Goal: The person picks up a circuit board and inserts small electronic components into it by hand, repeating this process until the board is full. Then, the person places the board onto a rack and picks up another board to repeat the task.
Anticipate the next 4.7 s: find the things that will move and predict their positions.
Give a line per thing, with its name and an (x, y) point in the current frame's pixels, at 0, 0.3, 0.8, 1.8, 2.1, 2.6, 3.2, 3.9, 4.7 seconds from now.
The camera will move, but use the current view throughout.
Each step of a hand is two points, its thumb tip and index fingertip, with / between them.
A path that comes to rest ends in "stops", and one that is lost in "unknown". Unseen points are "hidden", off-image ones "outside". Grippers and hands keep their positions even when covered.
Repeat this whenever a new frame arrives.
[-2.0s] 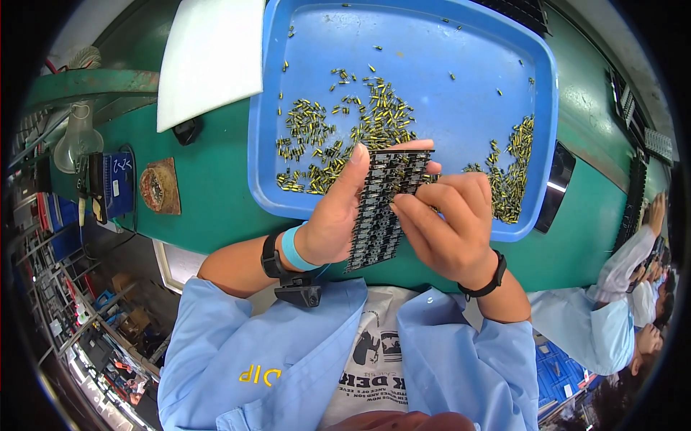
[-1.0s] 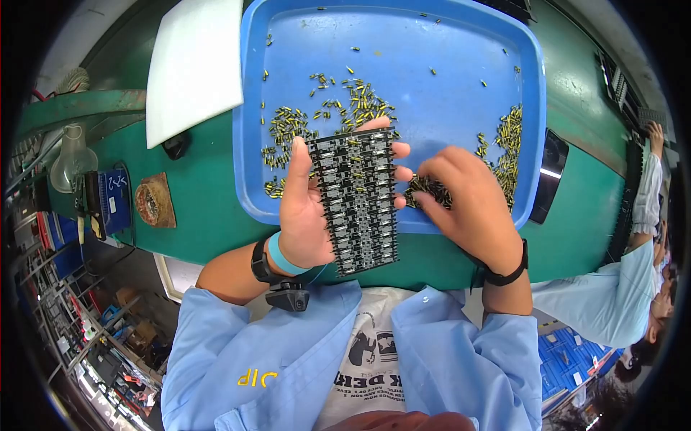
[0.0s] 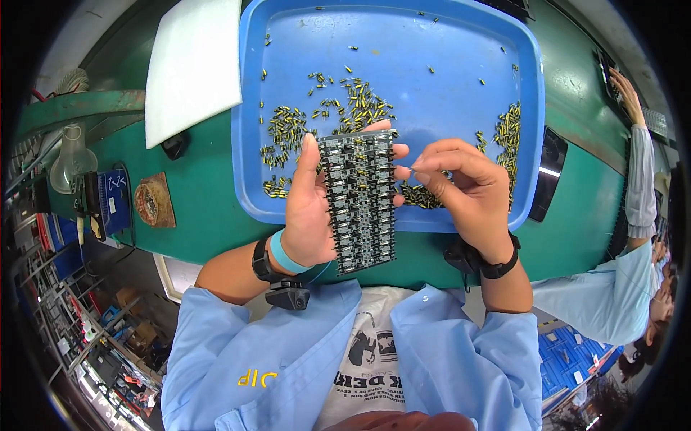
small black and yellow capacitor: (413, 171) (401, 187) (375, 203) (373, 205) (373, 204) (373, 205) (368, 200) hidden hidden
right hand: (420, 176)/(414, 161) (407, 192)/(408, 167) (390, 204)/(384, 198) (391, 209)/(380, 204) (391, 208)/(381, 205) (392, 210)/(380, 205) (385, 218)/(369, 205) (429, 195)/(422, 187) (417, 180)/(414, 166)

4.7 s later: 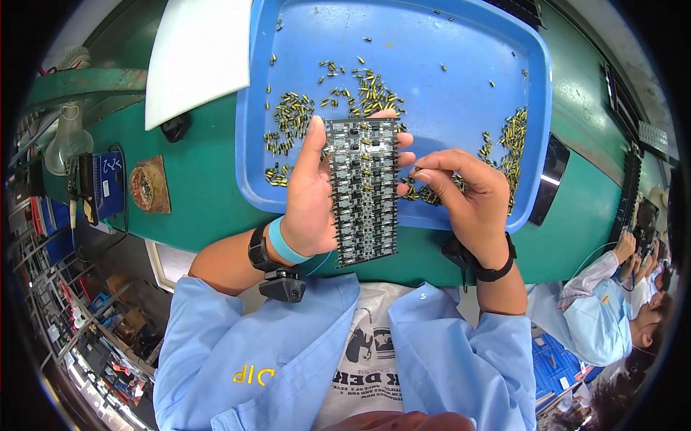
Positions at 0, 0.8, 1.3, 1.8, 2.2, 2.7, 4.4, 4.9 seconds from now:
small black and yellow capacitor: (415, 171) (378, 207) (375, 210) (371, 210) (369, 204) hidden hidden hidden
right hand: (423, 176)/(422, 162) (388, 210)/(387, 201) (390, 216)/(384, 204) (385, 217)/(380, 209) (387, 222)/(372, 210) (428, 189)/(429, 172) (386, 213)/(385, 205) (384, 209)/(383, 203)

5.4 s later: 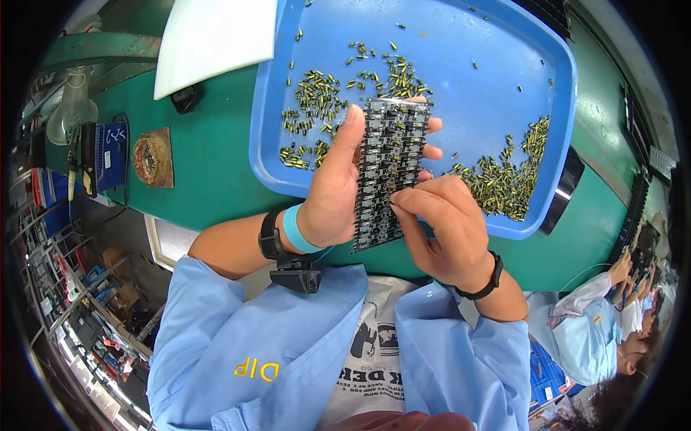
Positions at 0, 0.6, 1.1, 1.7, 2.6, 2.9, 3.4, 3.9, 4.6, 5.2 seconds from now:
black circuit board panel: (389, 173) (393, 176) (388, 168) (376, 161) (379, 165) (380, 161) (381, 158) (386, 158) stops
small black and yellow capacitor: hidden hidden hidden hidden hidden (440, 163) (443, 171) (403, 197) (394, 201) (389, 198)
left hand: (347, 102)/(421, 102) (353, 104)/(427, 105) (333, 94)/(420, 95) (320, 90)/(412, 83) (333, 100)/(410, 91) (326, 94)/(409, 89) (329, 92)/(414, 95) (338, 94)/(420, 100) (335, 95)/(422, 98) (341, 96)/(425, 102)
right hand: (404, 203)/(405, 198) (399, 230)/(392, 215) (404, 218)/(389, 202) (453, 189)/(453, 172) (447, 179)/(443, 165) (453, 172)/(447, 157) (447, 178)/(446, 168) (410, 202)/(413, 188) (402, 206)/(402, 196) (408, 211)/(393, 202)

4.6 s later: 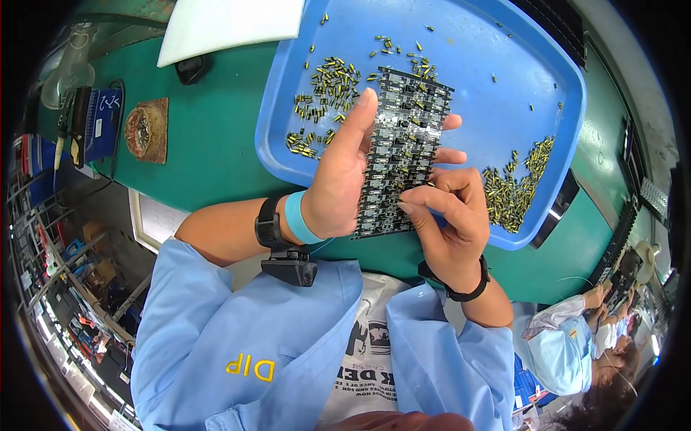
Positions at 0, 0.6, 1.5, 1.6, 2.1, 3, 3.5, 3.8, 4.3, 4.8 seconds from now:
small black and yellow capacitor: hidden hidden hidden hidden (458, 170) (433, 188) (392, 211) (390, 210) (388, 209) (394, 204)
left hand: (358, 86)/(442, 103) (365, 88)/(446, 107) (337, 76)/(434, 85) (338, 76)/(436, 87) (338, 77)/(428, 88) (350, 79)/(432, 94) (353, 81)/(435, 98) (344, 82)/(431, 96) (348, 84)/(436, 100) (341, 79)/(434, 89)
right hand: (406, 206)/(409, 197) (411, 212)/(400, 201) (440, 185)/(437, 165) (437, 184)/(430, 167) (461, 176)/(463, 164) (437, 191)/(442, 182) (401, 218)/(403, 208) (399, 216)/(401, 207) (396, 216)/(397, 206) (408, 222)/(396, 209)

